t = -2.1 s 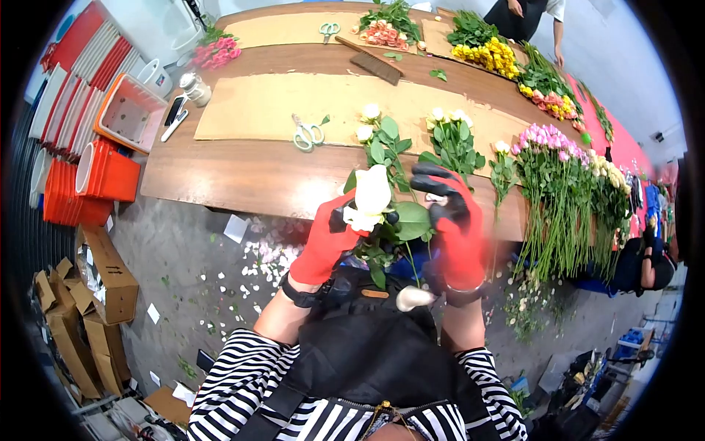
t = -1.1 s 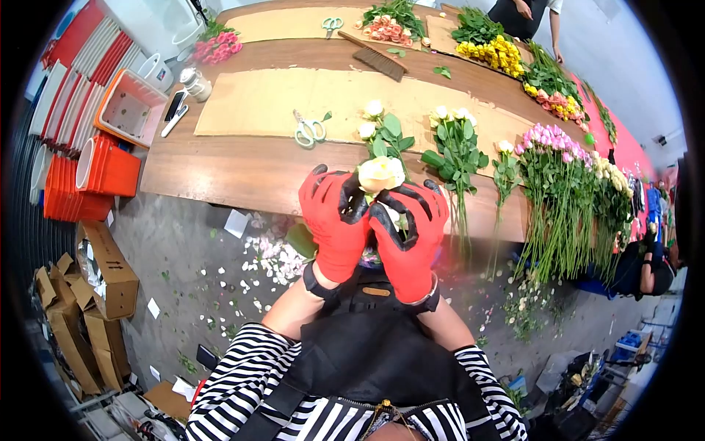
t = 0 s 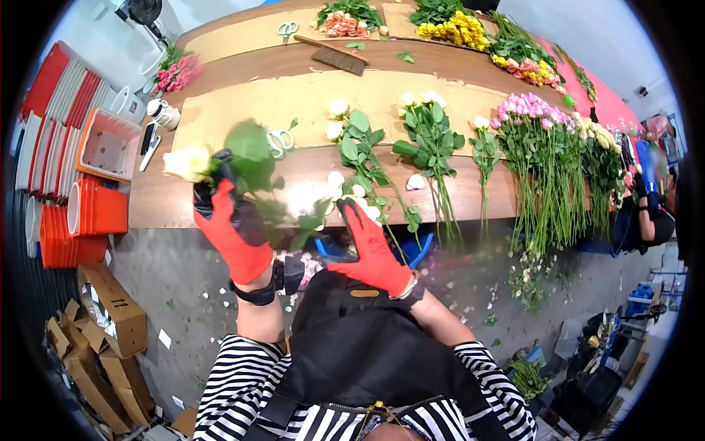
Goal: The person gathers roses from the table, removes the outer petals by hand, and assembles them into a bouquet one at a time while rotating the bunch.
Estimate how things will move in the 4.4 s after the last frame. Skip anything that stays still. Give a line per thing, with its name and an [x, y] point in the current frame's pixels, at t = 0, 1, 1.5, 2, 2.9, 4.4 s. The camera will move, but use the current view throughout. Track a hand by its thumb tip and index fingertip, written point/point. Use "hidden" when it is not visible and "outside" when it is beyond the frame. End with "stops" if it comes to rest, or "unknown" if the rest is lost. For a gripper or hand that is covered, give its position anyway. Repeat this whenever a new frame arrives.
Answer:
cream rose with leafy stem: [245, 185] [429, 124] [428, 132] hidden hidden hidden
cream rose with leafy stem: [361, 146] [361, 146] [361, 146] [351, 137] [342, 193] [301, 195]
left hand: [232, 183]/[221, 164] [284, 181]/[299, 166] [283, 205]/[294, 192] [288, 182]/[288, 167] [314, 199]/[323, 185] [256, 215]/[260, 199]
right hand: [331, 265]/[349, 206] [441, 195]/[445, 178] [402, 210]/[408, 197] [424, 210]/[426, 200] [374, 232]/[365, 205] [371, 244]/[373, 227]

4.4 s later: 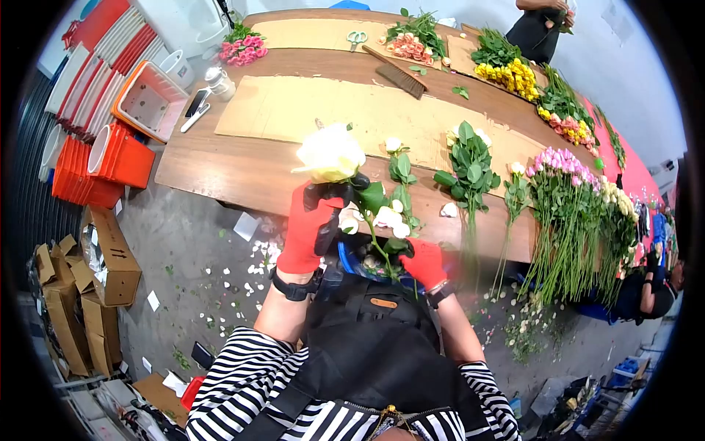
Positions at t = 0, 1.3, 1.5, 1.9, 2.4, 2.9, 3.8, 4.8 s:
cream rose with leafy stem: [355, 193] [419, 205] [418, 200] [406, 194] [418, 199] [406, 191] [421, 189] [405, 184]
left hand: [325, 196]/[331, 183] [406, 232]/[391, 204] [405, 228]/[395, 207] [400, 214]/[388, 196] [404, 223]/[395, 198] [397, 214]/[384, 192] [413, 222]/[399, 199] [399, 211]/[400, 191]
right hand: [401, 256]/[407, 241] [430, 228]/[452, 206] [435, 229]/[452, 216] [461, 230]/[471, 207] [435, 222]/[456, 206] [471, 244]/[472, 213] [462, 210]/[472, 198] [449, 223]/[454, 203]

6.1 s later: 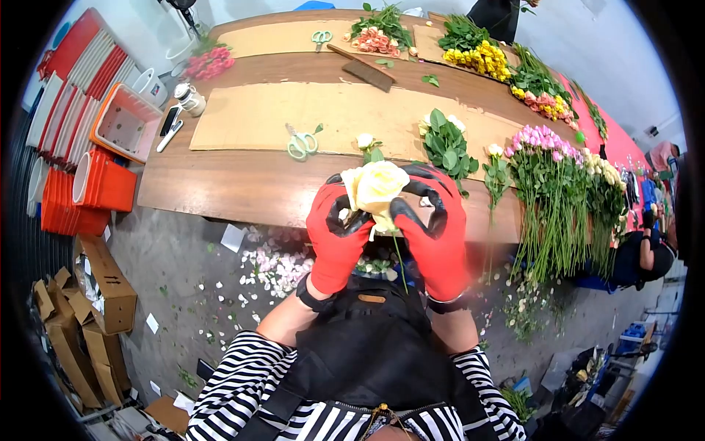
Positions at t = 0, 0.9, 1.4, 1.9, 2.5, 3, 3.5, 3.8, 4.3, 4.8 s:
cream rose with leafy stem: [376, 195] [367, 184] [382, 186] [390, 188] [329, 177] [318, 148] [478, 177] [471, 170] stops
cream rose with leafy stem: [371, 152] [371, 152] [371, 152] [371, 152] [371, 152] [371, 152] [371, 152] [371, 152] [402, 172] [351, 168]
left hand: [373, 216]/[350, 191] [362, 211]/[358, 191] [371, 217]/[364, 192] [366, 221]/[361, 195] [312, 176]/[335, 185] [262, 138]/[277, 118] [317, 199]/[331, 192] [312, 202]/[327, 196] [324, 204]/[329, 189] [328, 158]/[338, 149]
right hand: [399, 208]/[411, 186] [416, 220]/[427, 193] [413, 205]/[425, 186] [410, 202]/[418, 169] [439, 214]/[436, 202] [397, 250]/[398, 221] [468, 221]/[474, 213] [461, 227]/[472, 219] [402, 246]/[402, 243] [418, 268]/[414, 259]

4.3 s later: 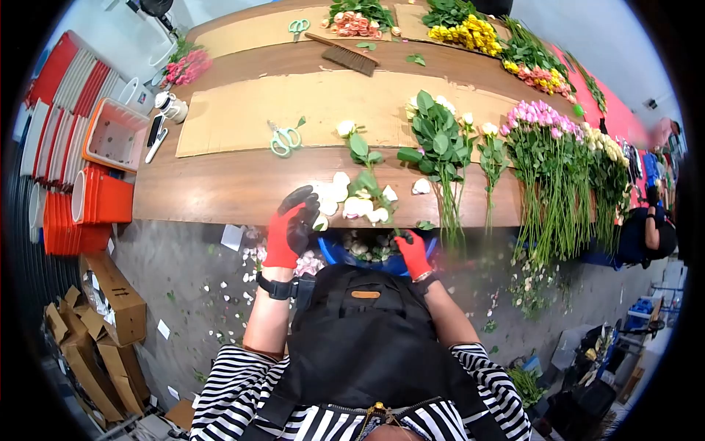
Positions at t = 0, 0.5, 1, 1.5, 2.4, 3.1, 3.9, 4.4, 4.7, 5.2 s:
cream rose with leafy stem: [368, 176] [330, 179] [346, 199] [295, 182] [290, 181] [287, 178] [287, 170] [365, 199] [365, 201] [373, 207]
left hand: [303, 206]/[308, 190] [298, 160]/[309, 148] [332, 191]/[341, 183] [266, 177]/[280, 166] [255, 178]/[268, 163] [252, 164]/[256, 153] [266, 165]/[266, 152] [368, 228]/[350, 197] [357, 233]/[346, 204] [371, 236]/[350, 204]
right hand: [395, 239]/[395, 235] [411, 263]/[406, 254] [368, 253]/[371, 201] [398, 236]/[405, 217] [374, 264]/[377, 245] [381, 252]/[377, 233] [396, 267]/[400, 231] [382, 223]/[396, 199] [411, 211]/[411, 195] [393, 230]/[408, 205]

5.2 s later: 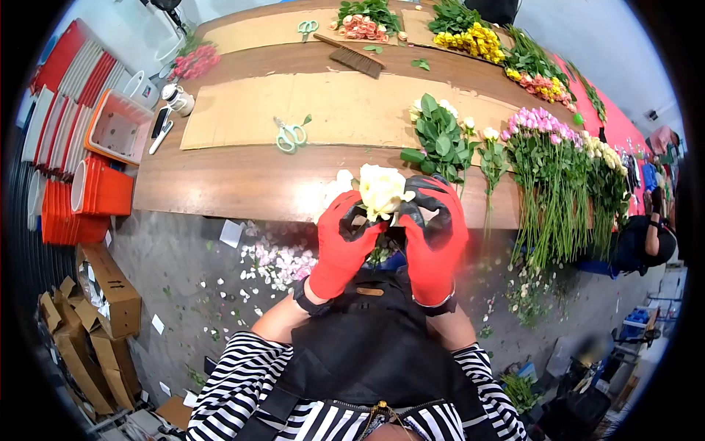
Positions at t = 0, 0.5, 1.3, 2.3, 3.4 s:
cream rose with leafy stem: [381, 196] [378, 197] [379, 201] [377, 201] [366, 196]
left hand: [377, 225]/[358, 194] [372, 224]/[356, 198] [371, 219]/[359, 199] [373, 224]/[359, 197] [363, 217]/[349, 199]
right hand: [400, 216]/[416, 192] [424, 213]/[431, 187] [391, 216]/[409, 199] [390, 215]/[407, 186] [389, 228]/[399, 214]

